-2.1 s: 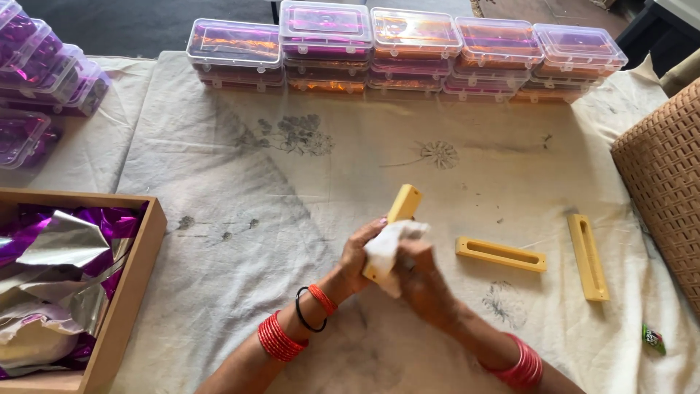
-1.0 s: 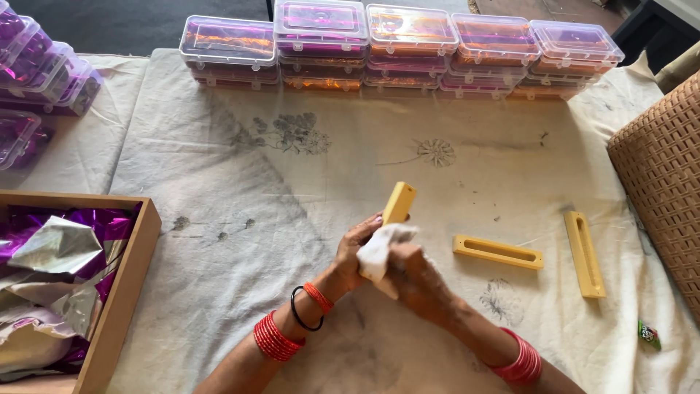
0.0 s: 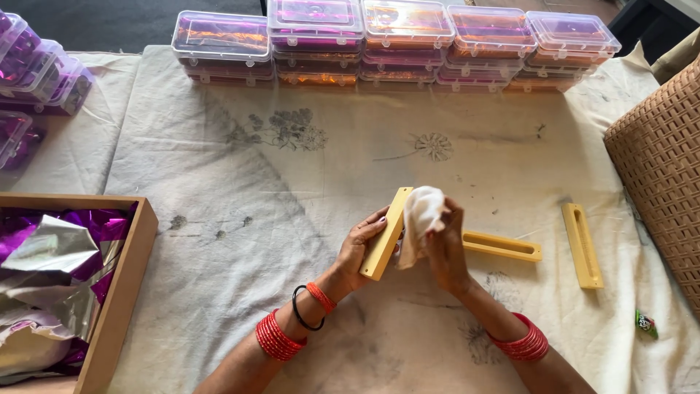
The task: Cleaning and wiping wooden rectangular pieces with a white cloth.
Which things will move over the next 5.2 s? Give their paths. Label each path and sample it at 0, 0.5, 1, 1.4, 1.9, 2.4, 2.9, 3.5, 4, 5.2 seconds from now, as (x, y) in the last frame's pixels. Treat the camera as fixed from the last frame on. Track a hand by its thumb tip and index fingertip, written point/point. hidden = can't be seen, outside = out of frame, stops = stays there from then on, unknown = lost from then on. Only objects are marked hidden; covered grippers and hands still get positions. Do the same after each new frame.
yellow slotted wooden block: (388, 233) (393, 239) (380, 228) (385, 234) (389, 243) (388, 244) (392, 245) (388, 239) (385, 232) (385, 247)
white cloth: (421, 220) (407, 229) (380, 250) (389, 234) (422, 208) (421, 214) (424, 214) (388, 242) (384, 253) (417, 215)
left hand: (384, 220)/(395, 207) (387, 226)/(401, 210) (371, 215)/(385, 203) (377, 222)/(392, 206) (386, 228)/(400, 216) (387, 230)/(401, 218) (389, 231)/(403, 217) (352, 201)/(397, 208) (340, 197)/(392, 203) (388, 225)/(404, 216)
right hand: (430, 226)/(430, 203) (413, 242)/(410, 228) (387, 275)/(374, 269) (393, 252)/(384, 240) (425, 231)/(417, 212) (425, 222)/(427, 199) (433, 227)/(429, 201) (397, 252)/(390, 246) (377, 275)/(367, 267) (420, 233)/(415, 216)

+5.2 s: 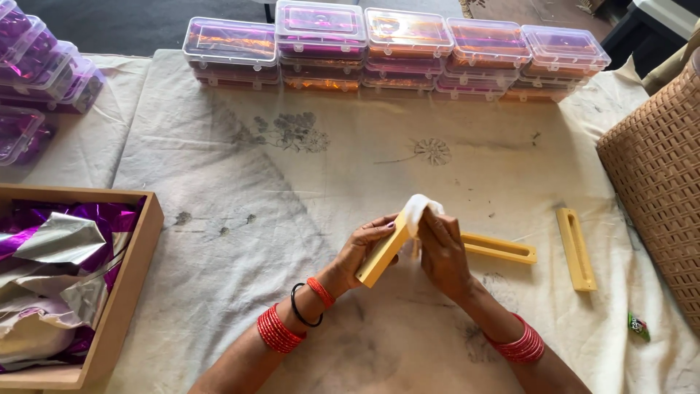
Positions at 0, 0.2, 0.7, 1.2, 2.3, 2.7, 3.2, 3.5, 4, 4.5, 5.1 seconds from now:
yellow slotted wooden block: (386, 246) (383, 230) (391, 239) (390, 244) (391, 237) (380, 224) (384, 232) (381, 229) (393, 238) (388, 234) (386, 231)
white cloth: (418, 214) (383, 244) (406, 219) (424, 208) (400, 224) (374, 263) (391, 231) (391, 237) (420, 217) (399, 239) (392, 251)
left hand: (390, 224)/(405, 216) (374, 211)/(392, 205) (386, 221)/(400, 213) (386, 217)/(407, 221) (384, 219)/(399, 234) (370, 208)/(388, 220) (376, 215)/(396, 222) (374, 211)/(396, 220) (390, 221)/(399, 236) (384, 216)/(399, 230) (380, 215)/(394, 229)
right hand: (421, 233)/(416, 216) (399, 258)/(386, 243) (417, 245)/(408, 226) (426, 230)/(422, 208) (408, 244)/(400, 221) (392, 256)/(382, 240) (387, 259)/(389, 236) (385, 268)/(376, 257) (413, 233)/(411, 229) (390, 262)/(384, 257) (392, 271)/(382, 266)

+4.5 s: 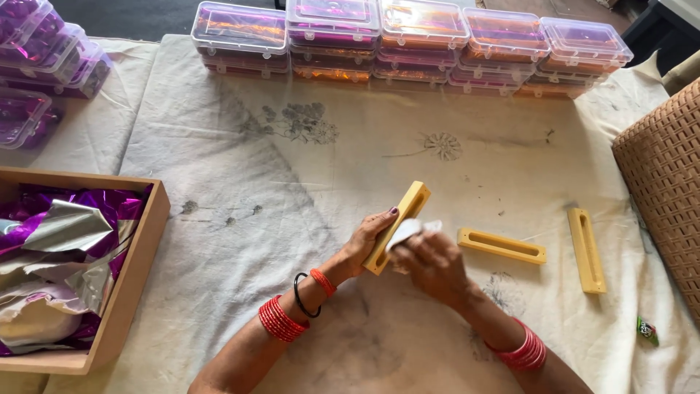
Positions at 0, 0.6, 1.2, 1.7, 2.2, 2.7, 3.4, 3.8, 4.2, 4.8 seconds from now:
yellow slotted wooden block: (396, 228) (394, 225) (394, 226) (391, 223) (396, 228) (400, 234) (404, 243) stops
white cloth: (408, 233) (400, 245) (404, 237) (398, 246) (407, 234) (421, 228) (427, 209) (428, 210) (414, 228) (432, 233)
left hand: (393, 209)/(407, 224) (389, 208)/(402, 223) (389, 210)/(403, 223) (386, 205)/(394, 222) (392, 211)/(405, 225) (398, 218)/(410, 232) (388, 219)/(416, 229) (393, 221)/(408, 235) (393, 219)/(397, 194) (414, 229)/(405, 205)
right hand: (397, 256)/(392, 251) (399, 265)/(389, 260) (395, 262)/(394, 254) (394, 269)/(384, 259) (410, 249)/(406, 237) (427, 238)/(423, 224) (429, 228)/(423, 206) (416, 236)/(419, 223) (399, 255)/(400, 238) (441, 224)/(430, 209)

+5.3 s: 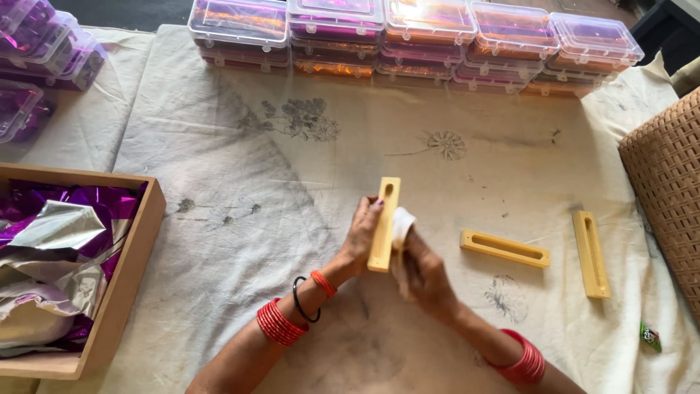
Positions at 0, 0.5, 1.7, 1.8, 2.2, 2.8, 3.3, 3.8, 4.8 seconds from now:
yellow slotted wooden block: (384, 224) (397, 243) (391, 230) (393, 237) (387, 220) (384, 217) (386, 214) (380, 213) (390, 223)
white cloth: (401, 232) (423, 213) (396, 230) (418, 210) (383, 261) (378, 268) (394, 244) (386, 252) (403, 224)
left hand: (378, 202)/(385, 204) (399, 220)/(410, 231) (385, 209)/(402, 211) (393, 215)/(407, 216) (363, 195)/(397, 213) (375, 199)/(405, 205) (369, 199)/(401, 203) (370, 196)/(389, 204) (383, 205)/(408, 200)
right hand: (403, 252)/(400, 222) (416, 241)/(421, 217) (391, 262)/(387, 250) (409, 238)/(414, 218) (383, 284)/(370, 276) (377, 290)/(365, 283) (399, 267)/(388, 254) (396, 265)/(390, 257) (408, 252)/(399, 246)

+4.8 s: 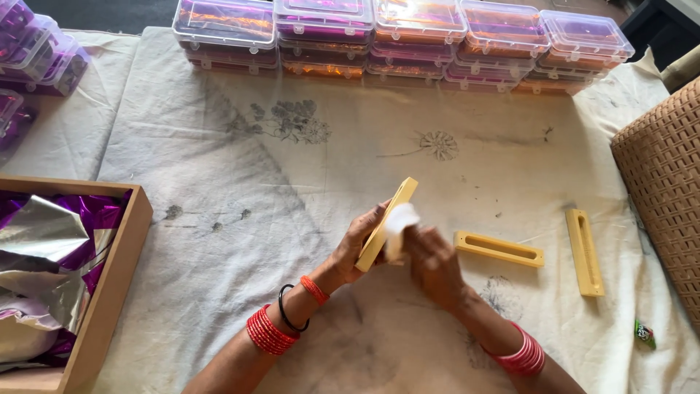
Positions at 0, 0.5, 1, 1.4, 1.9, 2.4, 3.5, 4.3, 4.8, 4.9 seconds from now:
yellow slotted wooden block: (386, 224) (361, 209) (381, 222) (388, 239) (388, 237) (385, 229) (385, 221) (381, 225) (322, 201) (310, 201)
white cloth: (399, 224) (401, 218) (378, 260) (419, 201) (421, 201) (393, 220) (369, 264) (398, 218) (408, 209) (410, 208)
left hand: (378, 206)/(404, 200) (354, 194)/(378, 186) (373, 204)/(403, 206) (388, 215)/(402, 232) (387, 217)/(398, 237) (376, 212)/(391, 225) (374, 205)/(386, 222) (376, 206)/(388, 222) (344, 192)/(338, 163) (363, 198)/(361, 173)
right hand: (405, 253)/(395, 247) (388, 255)/(395, 217) (398, 265)/(390, 256) (433, 228)/(418, 205) (425, 228)/(409, 212) (400, 251)/(384, 240) (383, 283)/(366, 276) (408, 248)/(387, 236) (422, 229)/(407, 209) (419, 227)/(410, 206)

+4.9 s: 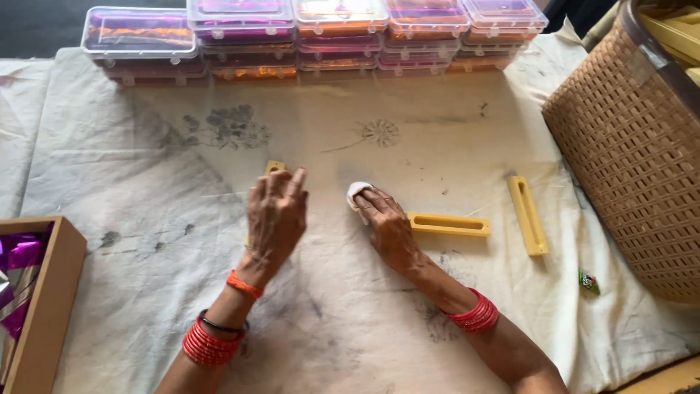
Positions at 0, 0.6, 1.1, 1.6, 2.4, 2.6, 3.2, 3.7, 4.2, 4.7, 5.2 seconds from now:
white cloth: (359, 196) (340, 201) (362, 185) (341, 195) (317, 250) (318, 235) (327, 216) (300, 273) (308, 247) (351, 202) (353, 195)
yellow slotted wooden block: (448, 224) (439, 226) (319, 217) (322, 249) (320, 241) (321, 245) (315, 239) (310, 224) (317, 233) (326, 244) (321, 243)
left hand: (306, 194)/(299, 168) (446, 228)/(437, 219) (314, 206)/(328, 203) (313, 226)/(331, 231) (283, 227)/(331, 214) (276, 229)/(328, 211) (263, 224)/(321, 208) (257, 218)/(315, 200) (277, 219)/(326, 210) (324, 236)/(337, 215) (315, 230)/(338, 221)
right hand: (370, 214)/(357, 195) (358, 231)/(337, 205) (373, 201)/(366, 181) (361, 218)/(340, 203) (318, 278)/(305, 268) (325, 256)/(314, 246) (338, 237)/(326, 226) (314, 294)/(300, 286) (331, 264)/(312, 262) (368, 210)/(356, 196) (362, 227)/(349, 201)

